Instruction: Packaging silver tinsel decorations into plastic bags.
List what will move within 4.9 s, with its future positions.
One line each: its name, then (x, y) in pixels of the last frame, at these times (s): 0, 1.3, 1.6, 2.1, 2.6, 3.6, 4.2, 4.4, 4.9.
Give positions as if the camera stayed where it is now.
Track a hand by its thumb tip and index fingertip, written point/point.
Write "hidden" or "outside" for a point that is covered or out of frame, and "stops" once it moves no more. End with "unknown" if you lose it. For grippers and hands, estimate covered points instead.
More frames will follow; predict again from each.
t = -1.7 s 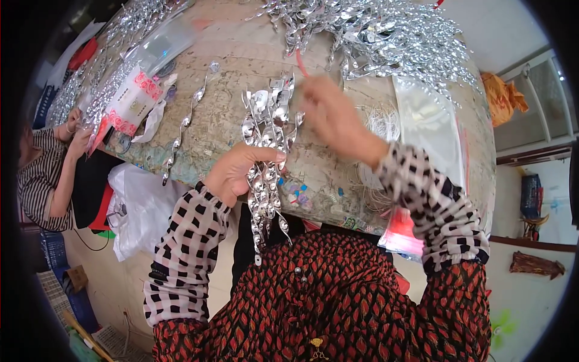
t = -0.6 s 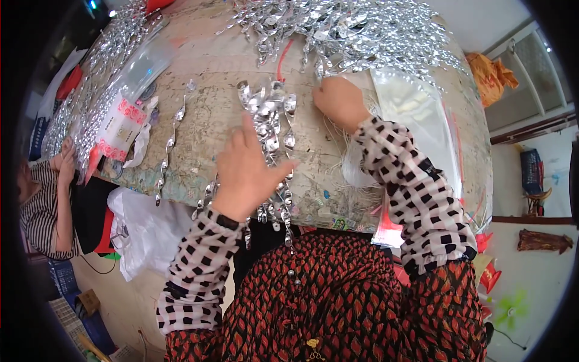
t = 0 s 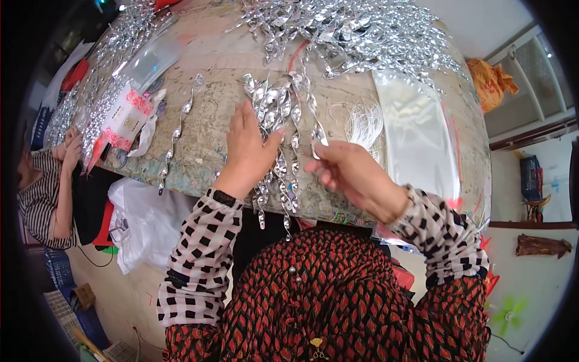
second bunch of silver spiral strips: (312, 107) (308, 93) (305, 129) (290, 144) (302, 145) (316, 123) (327, 124) (328, 133) (340, 125)
left hand: (277, 133)/(245, 101) (325, 61)/(332, 68) (305, 73)/(320, 77) (315, 98)/(319, 100) (326, 107)/(330, 108) (329, 85)/(331, 84) (337, 84)/(346, 88) (335, 84)/(345, 87) (346, 82)/(353, 84)
right hand: (319, 146)/(316, 159) (338, 30)/(343, 28) (351, 54)/(354, 53) (369, 70)/(366, 64) (367, 73)/(358, 68) outside (394, 68)/(392, 64) (394, 48)/(385, 44) (399, 65)/(389, 56)

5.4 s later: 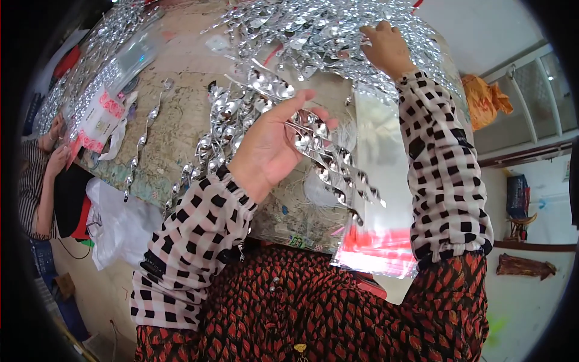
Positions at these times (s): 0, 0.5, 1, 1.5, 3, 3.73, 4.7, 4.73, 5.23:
bunch of silver spiral strips: (220, 140) (220, 140) (220, 140) (220, 140) (220, 140) (211, 173) (222, 184) (220, 184) (219, 174)
second bunch of silver spiral strips: (303, 136) (304, 142) (296, 141) (301, 154) (235, 149) (201, 168) hidden hidden hidden
left hand: (300, 95)/(308, 98) (318, 105)/(322, 105) (305, 114)/(309, 112) (309, 111)/(320, 110) (237, 98)/(244, 100) (222, 147)/(221, 125) (223, 115)/(220, 114) (229, 114)/(229, 114) (205, 115)/(204, 108)
right hand: (365, 40)/(363, 33) (396, 68)/(394, 64) (367, 75)/(362, 71) (352, 185)/(337, 177) (301, 18)/(299, 17) outside (242, 120)/(247, 112) (238, 118)/(244, 108) (263, 125)/(262, 121)

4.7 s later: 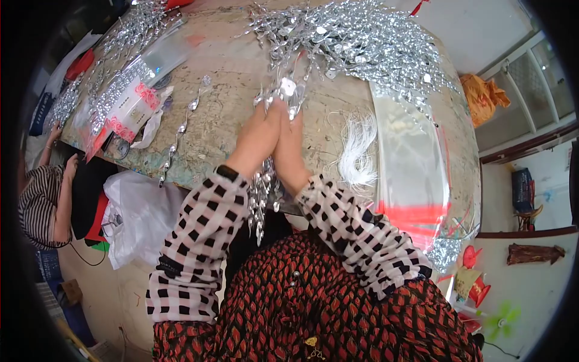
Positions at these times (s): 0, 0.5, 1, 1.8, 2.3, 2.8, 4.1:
bunch of silver spiral strips: (270, 161) (270, 151) (275, 157) (290, 158) stops
single silver spiral strip: hidden hidden (301, 113) (315, 150) (277, 176) (301, 200) (312, 187)
white string: hidden hidden hidden hidden hidden (345, 193) (341, 182)
left hand: (276, 102)/(268, 107) (254, 102)/(246, 100) (268, 133)/(252, 113) (269, 132)/(260, 114) (291, 144)/(299, 150) (302, 201)/(308, 203) (331, 195)/(325, 194)
right hand: (285, 106)/(284, 100) (303, 114)/(298, 113) (295, 118)/(308, 111) (323, 114)/(320, 119) (331, 161)/(327, 161) (351, 197)/(352, 192) (354, 173)/(358, 164)

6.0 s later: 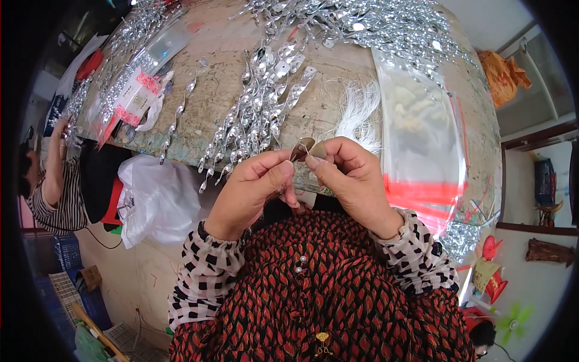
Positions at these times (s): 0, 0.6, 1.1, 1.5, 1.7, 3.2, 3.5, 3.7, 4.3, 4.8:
single silver spiral strip: (295, 158) (297, 163) (290, 169) (280, 171) (282, 176) (258, 204) (278, 237) hidden hidden hidden
white string: (306, 154) (307, 156) (305, 156) (314, 145) (314, 159) (292, 170) (286, 205) (291, 186) (321, 169) (313, 179)
left hand: (287, 165)/(303, 156) (296, 174)/(304, 150) (294, 175)/(304, 155) (279, 179)/(288, 158) (276, 188)/(285, 167) (248, 207)/(259, 197) (270, 235)/(285, 228) (272, 198)/(310, 204) (307, 175)/(309, 174) (305, 182)/(308, 177)
right hand: (311, 162)/(312, 160) (316, 159)/(325, 136) (313, 154)/(314, 140) (340, 129)/(340, 130) (340, 145)/(341, 142) (317, 134)/(325, 137) (298, 174)/(301, 168) (306, 176)/(309, 169) (368, 126)/(363, 96) (330, 181)/(328, 178)

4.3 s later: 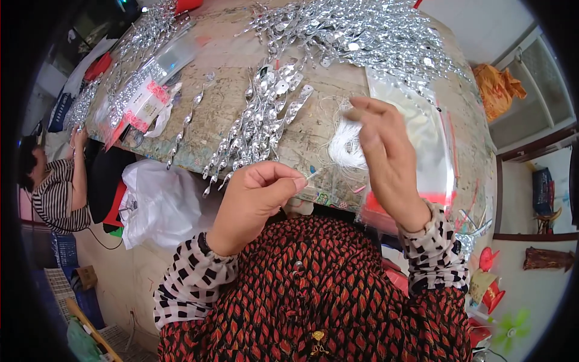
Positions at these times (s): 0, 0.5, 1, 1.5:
white string: (312, 176) (305, 184) (289, 169) (277, 182)
left hand: (300, 180)/(302, 180) (298, 186)/(301, 183) (276, 174)/(279, 172) (276, 184)/(281, 179)
right hand: (350, 139)/(347, 114) (320, 186)/(318, 184) (307, 183)/(301, 183) (306, 198)/(290, 188)

